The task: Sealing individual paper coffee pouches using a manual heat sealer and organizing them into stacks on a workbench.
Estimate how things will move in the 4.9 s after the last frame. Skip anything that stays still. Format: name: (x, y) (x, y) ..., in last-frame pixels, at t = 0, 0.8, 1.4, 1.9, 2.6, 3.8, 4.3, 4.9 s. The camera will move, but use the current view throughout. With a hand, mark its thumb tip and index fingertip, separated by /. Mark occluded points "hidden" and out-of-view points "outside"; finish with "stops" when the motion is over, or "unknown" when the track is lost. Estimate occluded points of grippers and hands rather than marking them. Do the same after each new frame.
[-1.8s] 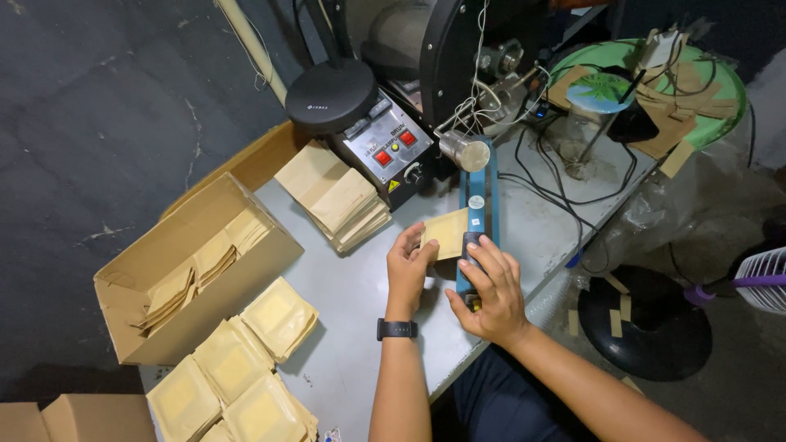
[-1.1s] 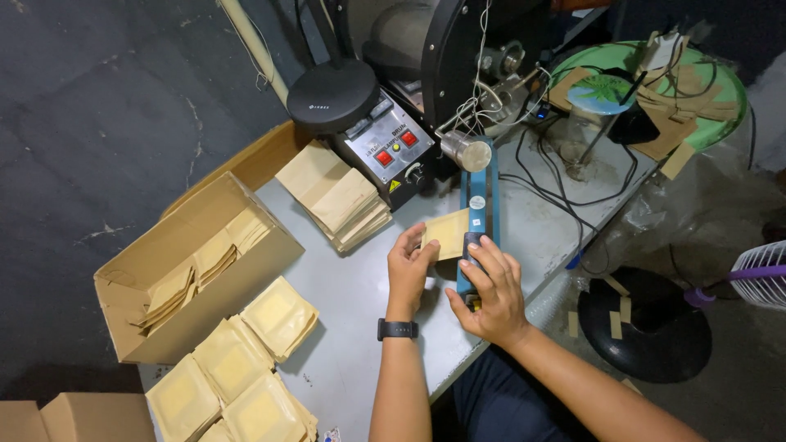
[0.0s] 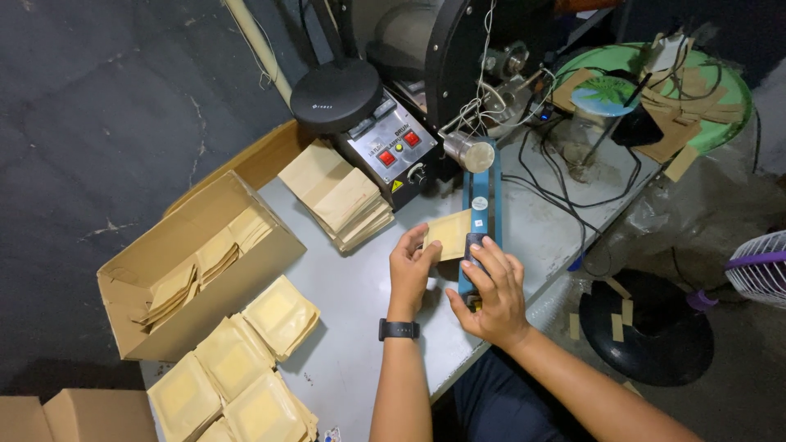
tan paper coffee pouch: (448, 235) (448, 235) (447, 234) (439, 236) (407, 311) (352, 393) (347, 379) (347, 379)
blue heat sealer lever with black grip: (478, 247) (478, 247) (477, 240) (479, 215) (479, 215) (479, 215) hidden hidden
left hand: (437, 243)/(425, 227) (438, 244)/(425, 227) (434, 244)/(425, 227) (423, 248)/(401, 230) (391, 338)/(373, 324) outside outside outside
right hand: (448, 290)/(460, 265) (448, 290)/(460, 265) (451, 295)/(462, 260) (482, 282)/(494, 231) unknown

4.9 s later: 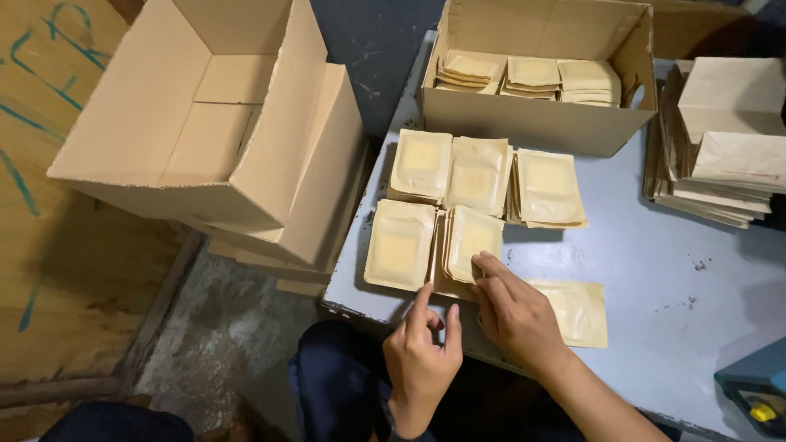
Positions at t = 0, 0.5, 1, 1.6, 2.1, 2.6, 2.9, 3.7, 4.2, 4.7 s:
left hand: (453, 308)/(429, 285) (451, 300)/(437, 288) (457, 298)/(437, 278) (459, 297)/(435, 272) (431, 269)/(389, 231) (433, 266)/(398, 228) (426, 273)/(398, 229) (431, 269)/(400, 228) (431, 271)/(401, 229) (439, 274)/(402, 232)
right hand: (479, 286)/(483, 291) (491, 290)/(493, 294) (492, 295)/(494, 297) (502, 295)/(504, 302) (467, 313)/(496, 261) (475, 305)/(467, 256) (469, 306)/(467, 256) (467, 277)/(495, 238) (465, 277)/(498, 231) (468, 280)/(502, 235)

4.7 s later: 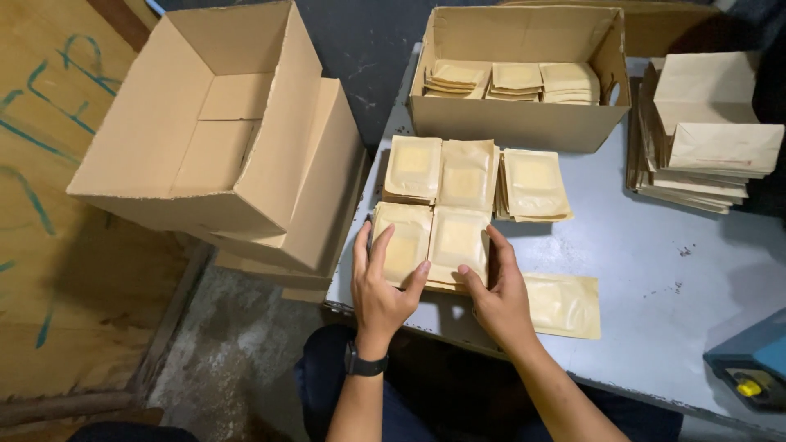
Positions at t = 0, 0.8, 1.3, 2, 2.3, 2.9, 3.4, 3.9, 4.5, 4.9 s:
tan paper coffee pouch: (558, 304) (545, 305) (552, 323) (489, 249) (462, 249) stops
left hand: (429, 264)/(394, 227) (421, 265)/(389, 233) (419, 267)/(390, 235) (409, 264)/(387, 236) (417, 282)/(399, 240) (407, 292)/(414, 250) (425, 292)/(414, 249) (411, 273)/(393, 227) (385, 236)/(368, 204) (365, 225)/(361, 196)
right hand: (458, 270)/(488, 227) (537, 325)/(538, 271) (536, 332)/(537, 284) (498, 238)/(495, 227) (473, 237)/(475, 222) (468, 246)/(474, 234) (436, 311)/(441, 255) (432, 308)/(444, 262) (468, 146)/(477, 120) (472, 62)/(466, 69)

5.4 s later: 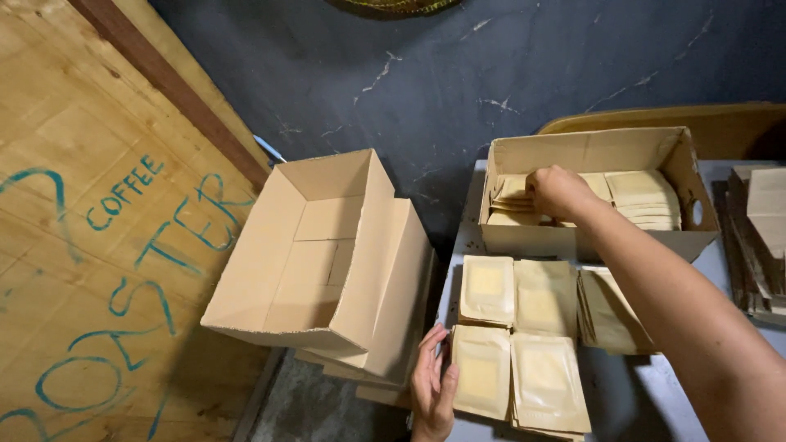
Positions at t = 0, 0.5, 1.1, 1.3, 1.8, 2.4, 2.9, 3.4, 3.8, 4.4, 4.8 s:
tan paper coffee pouch: (516, 189) (536, 209) (678, 435) outside outside outside outside outside outside outside outside
left hand: (455, 367)/(446, 332) (455, 370)/(442, 334) (446, 370)/(439, 339) (454, 376)/(433, 347) outside outside outside outside outside outside outside
right hand: (541, 191)/(535, 198) (591, 201)/(584, 204) outside outside outside outside outside outside outside outside outside

